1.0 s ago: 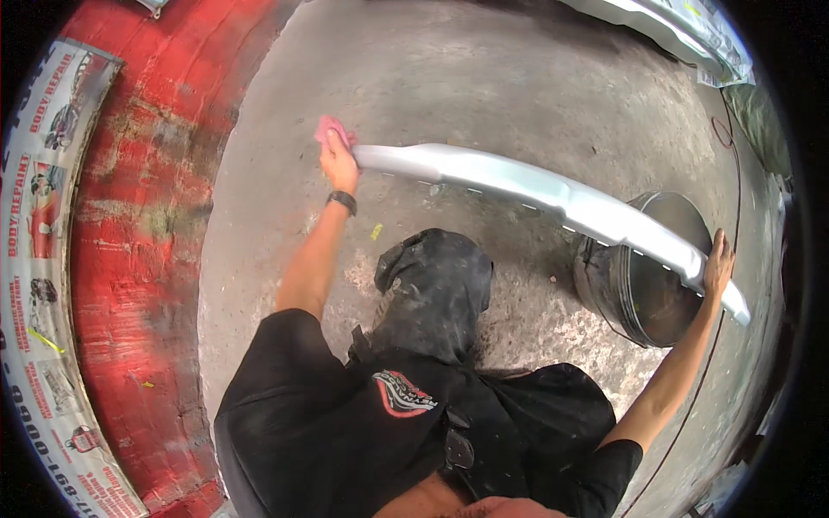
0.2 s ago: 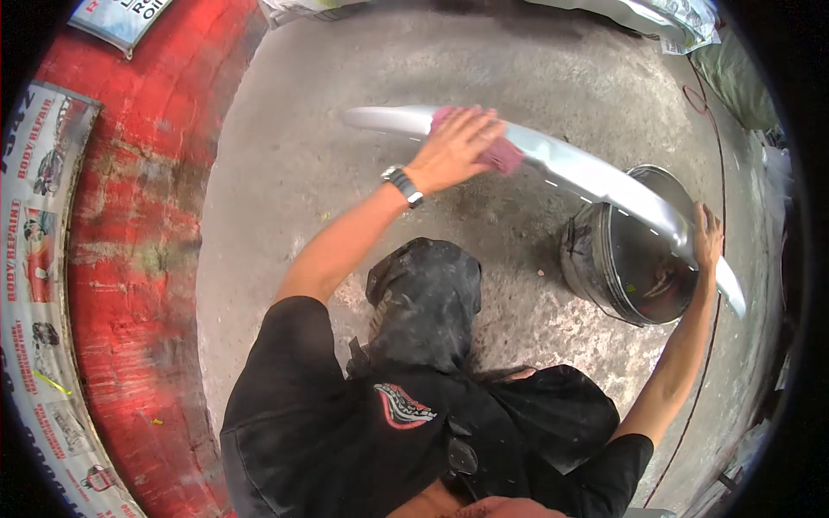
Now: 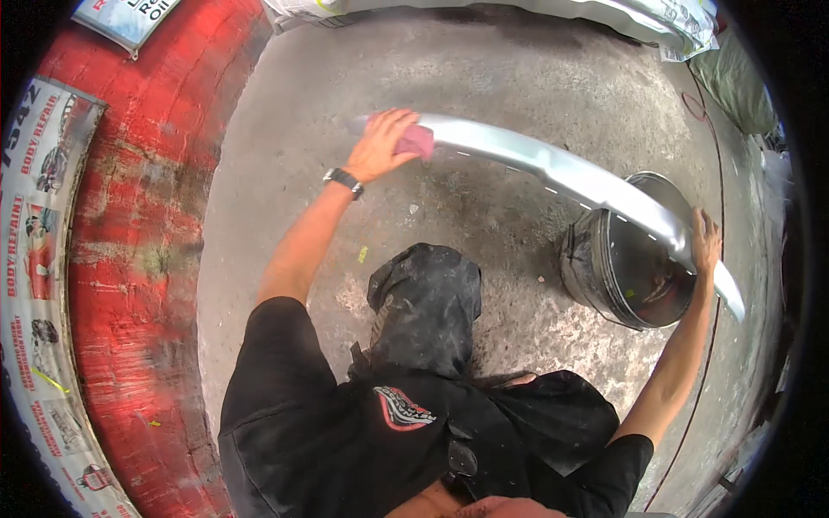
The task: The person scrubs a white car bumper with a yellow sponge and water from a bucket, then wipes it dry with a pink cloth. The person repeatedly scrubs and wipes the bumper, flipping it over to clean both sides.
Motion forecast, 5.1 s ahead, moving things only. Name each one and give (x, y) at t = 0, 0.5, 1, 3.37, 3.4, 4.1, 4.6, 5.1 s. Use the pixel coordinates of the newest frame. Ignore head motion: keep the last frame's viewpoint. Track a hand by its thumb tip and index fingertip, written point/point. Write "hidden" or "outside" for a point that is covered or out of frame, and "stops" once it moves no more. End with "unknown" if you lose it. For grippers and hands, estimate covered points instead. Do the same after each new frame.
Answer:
pink cloth: (411, 139) (327, 122) (557, 154) (457, 148) (473, 149) (718, 301) (676, 298) (657, 305)
white car bumper piece: (580, 177) (596, 176) (594, 182) (573, 187) (576, 193) (611, 194) (644, 210) (644, 210)
left hand: (415, 155)/(417, 115) (331, 117)/(325, 119) (564, 179)/(570, 140) (293, 156)/(338, 147) (300, 157)/(347, 151) (292, 132)/(333, 133) (288, 148)/(308, 152) (384, 250)/(400, 264)
right hand: (694, 213)/(705, 211) (702, 225)/(713, 219) (688, 210)/(703, 213) (396, 163)/(401, 141) (419, 168)/(428, 146) (738, 286)/(729, 293) (690, 274)/(685, 267) (672, 271)/(681, 253)

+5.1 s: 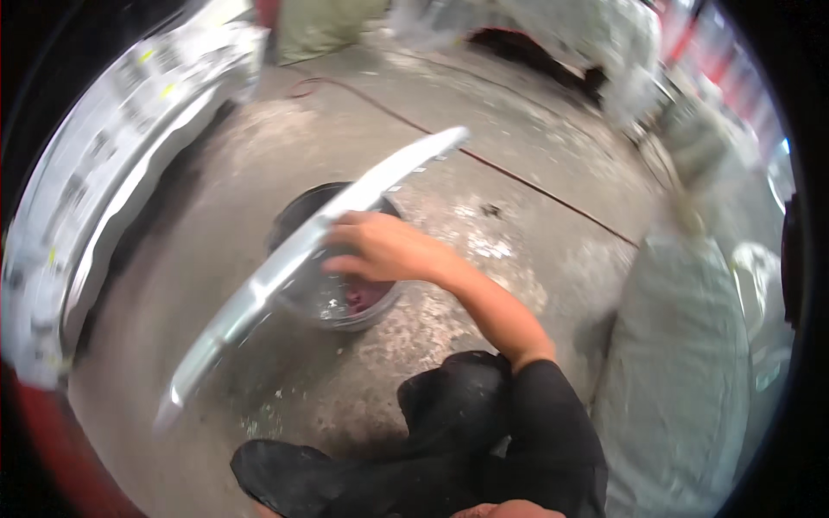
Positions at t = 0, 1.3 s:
left hand: (256, 469)/(277, 460) (322, 499)/(255, 506)
right hand: (333, 269)/(330, 244) (455, 256)/(329, 338)

